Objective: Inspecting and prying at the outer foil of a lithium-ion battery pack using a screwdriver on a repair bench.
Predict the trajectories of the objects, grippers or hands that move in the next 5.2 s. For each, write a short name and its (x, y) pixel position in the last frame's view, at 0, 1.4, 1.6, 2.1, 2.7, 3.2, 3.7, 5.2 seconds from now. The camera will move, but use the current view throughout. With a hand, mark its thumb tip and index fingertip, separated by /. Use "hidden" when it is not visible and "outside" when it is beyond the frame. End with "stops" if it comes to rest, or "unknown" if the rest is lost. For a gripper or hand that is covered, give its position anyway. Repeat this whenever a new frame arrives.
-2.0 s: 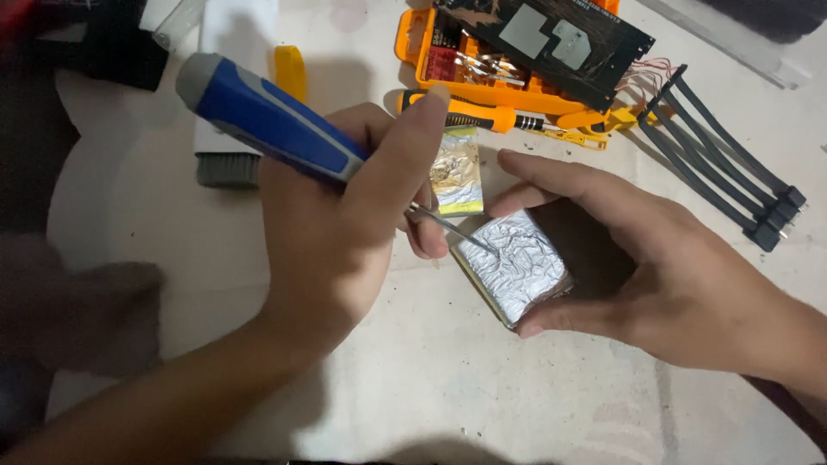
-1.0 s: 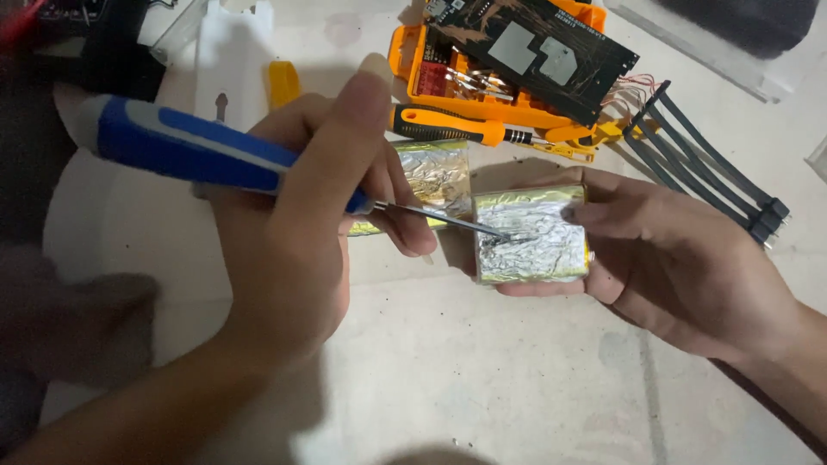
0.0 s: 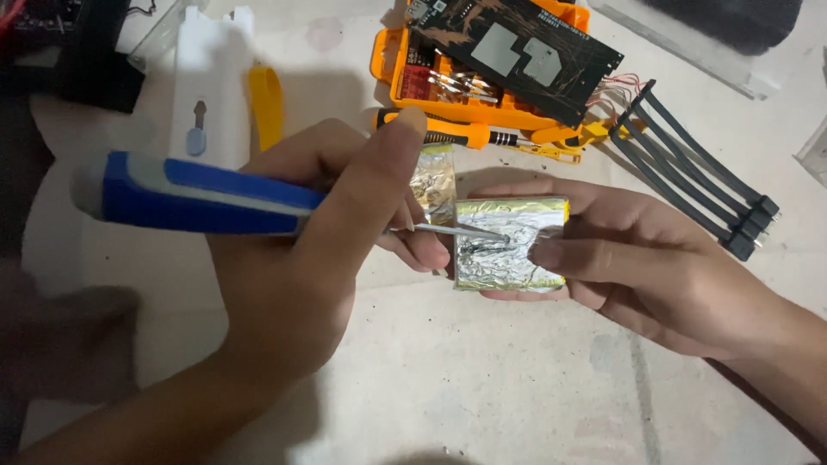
blue and grey screwdriver: (278, 208) (271, 209) (276, 209) (273, 207) (292, 232) (275, 192) (262, 193) (267, 212)
small silver foil battery pack: (510, 244) (507, 247) (507, 246) (506, 245) (505, 244) (505, 245) (511, 237) (520, 285)
left hand: (408, 138)/(407, 212) (406, 143)/(398, 222) (410, 144)/(411, 229) (405, 140)/(400, 218) (429, 168)/(420, 230) (387, 115)/(389, 198) (379, 125)/(382, 222) (388, 138)/(407, 241)
right hand: (539, 251)/(468, 186) (524, 266)/(455, 194) (523, 264)/(454, 192) (523, 263)/(456, 190) (521, 261)/(453, 192) (522, 261)/(452, 192) (567, 240)/(477, 174) (517, 293)/(529, 274)

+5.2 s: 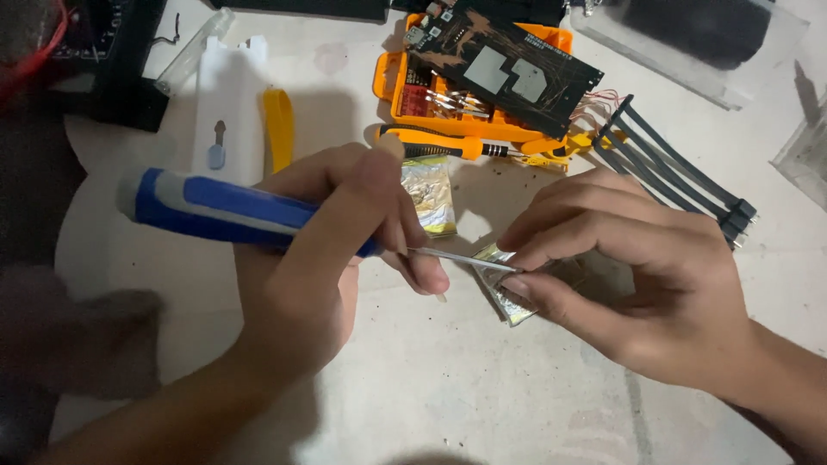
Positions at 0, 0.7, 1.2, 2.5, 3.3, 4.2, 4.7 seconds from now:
blue and grey screwdriver: (287, 221) (245, 196) (253, 190) (256, 195) (264, 191) (270, 193) (277, 198)
small silver foil battery pack: (512, 287) (535, 269) stops
left hand: (388, 157)/(406, 245) (333, 135)/(354, 208) (333, 109)/(356, 201) (347, 110)/(371, 202) (349, 110)/(373, 206) (359, 110)/(376, 201) (365, 119)/(383, 207)
right hand: (507, 292)/(518, 275) outside outside/(823, 140) (756, 156)/(783, 156) outside/(820, 140) outside outside

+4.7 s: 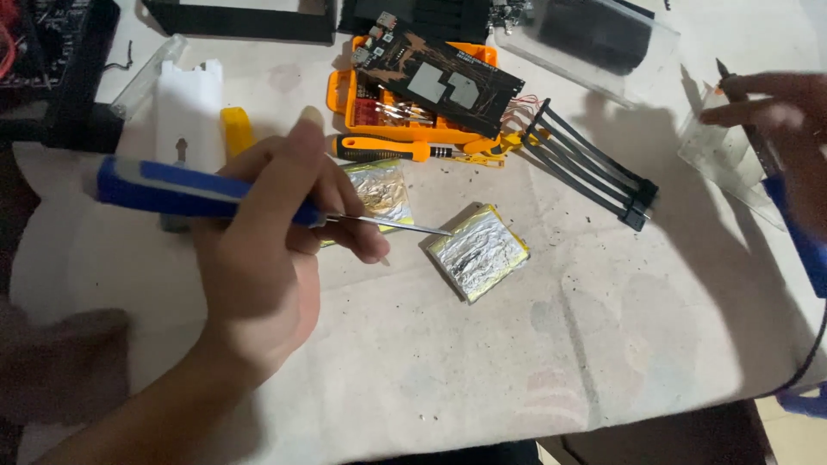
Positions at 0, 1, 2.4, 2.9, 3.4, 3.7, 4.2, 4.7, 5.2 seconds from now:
blue and grey screwdriver: (239, 199) (291, 209) (339, 252) (332, 257) (337, 236) (340, 248) (328, 230) (336, 272) (338, 248)
small silver foil battery pack: (478, 253) (468, 239) (466, 235) (466, 233) stops
left hand: (314, 126)/(337, 203) (383, 160)/(384, 229) (450, 252)/(446, 241) (438, 254)/(450, 209) (435, 214)/(422, 250) (447, 220)/(427, 258) (422, 206)/(411, 247) (440, 264)/(407, 283) (438, 219)/(430, 244)
right hand: (767, 106)/(714, 114) (473, 298)/(486, 201) (482, 290)/(478, 202) (481, 281)/(476, 195) (479, 285)/(473, 193) (477, 280)/(468, 190) (479, 279)/(471, 192) (478, 277)/(473, 187) (481, 273)/(450, 175)

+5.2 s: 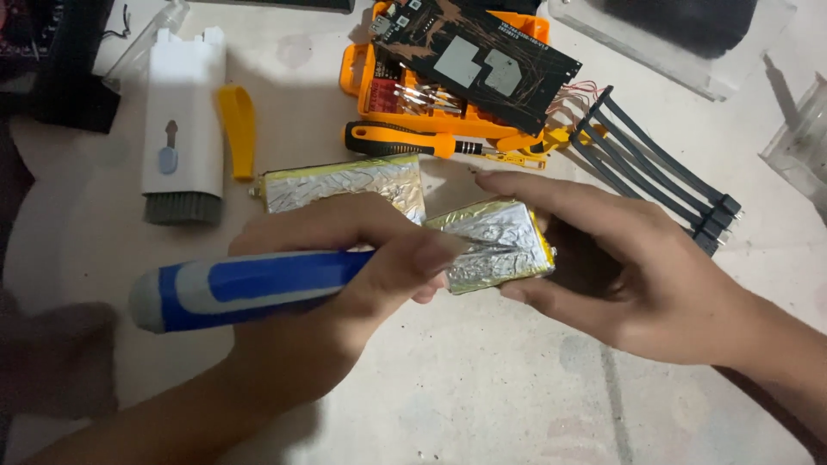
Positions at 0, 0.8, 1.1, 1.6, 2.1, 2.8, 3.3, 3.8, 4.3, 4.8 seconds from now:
blue and grey screwdriver: (323, 276) (314, 268) (317, 262) (313, 259) (330, 268) (335, 255) (361, 288) (321, 270) (306, 269) (323, 266)
left hand: (451, 251)/(442, 273) (440, 239)/(431, 277) (438, 231)/(429, 275) (429, 227)/(424, 276) (450, 227)/(436, 274) (441, 211)/(440, 268) (461, 291)/(482, 256) (440, 221)/(431, 285) (423, 216)/(414, 285) (437, 217)/(433, 283)
right hand: (505, 299)/(478, 179) (528, 289)/(475, 171) (531, 291)/(479, 170) (535, 286)/(478, 173) (538, 284)/(484, 178) (536, 286)/(490, 179) (531, 289)/(484, 184) (536, 286)/(482, 194) stops

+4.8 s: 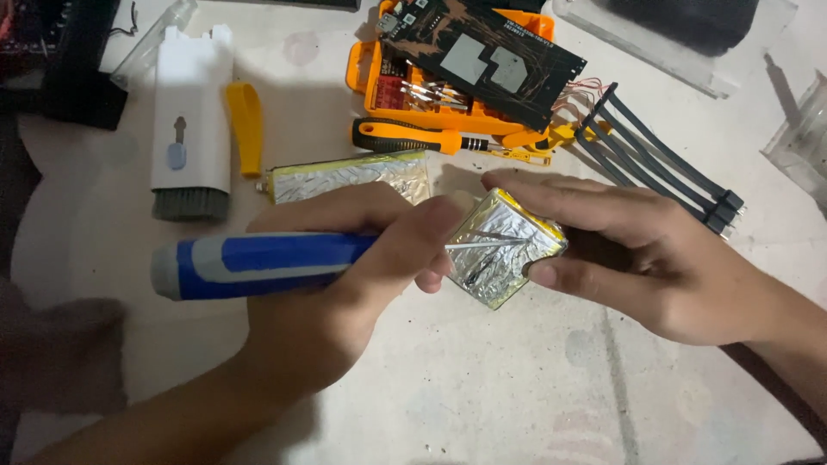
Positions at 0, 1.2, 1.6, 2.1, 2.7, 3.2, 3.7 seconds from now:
blue and grey screwdriver: (336, 256) (334, 253) (343, 247) (355, 251) (299, 244) (304, 239) (298, 260)
small silver foil battery pack: (501, 248) (504, 252) (504, 252) (503, 253) (502, 266) (490, 272) (493, 273)
left hand: (450, 207)/(444, 274) (453, 213)/(450, 254) (465, 218)/(451, 265) (468, 230)/(456, 273) (423, 199)/(421, 267) (422, 190)/(406, 289) (419, 215)/(410, 293)
right hand: (544, 276)/(492, 185) (548, 275)/(496, 193) (549, 275)/(496, 193) (544, 273)/(492, 187) (531, 312)/(494, 213) (524, 335)/(486, 214) (514, 334)/(492, 233)

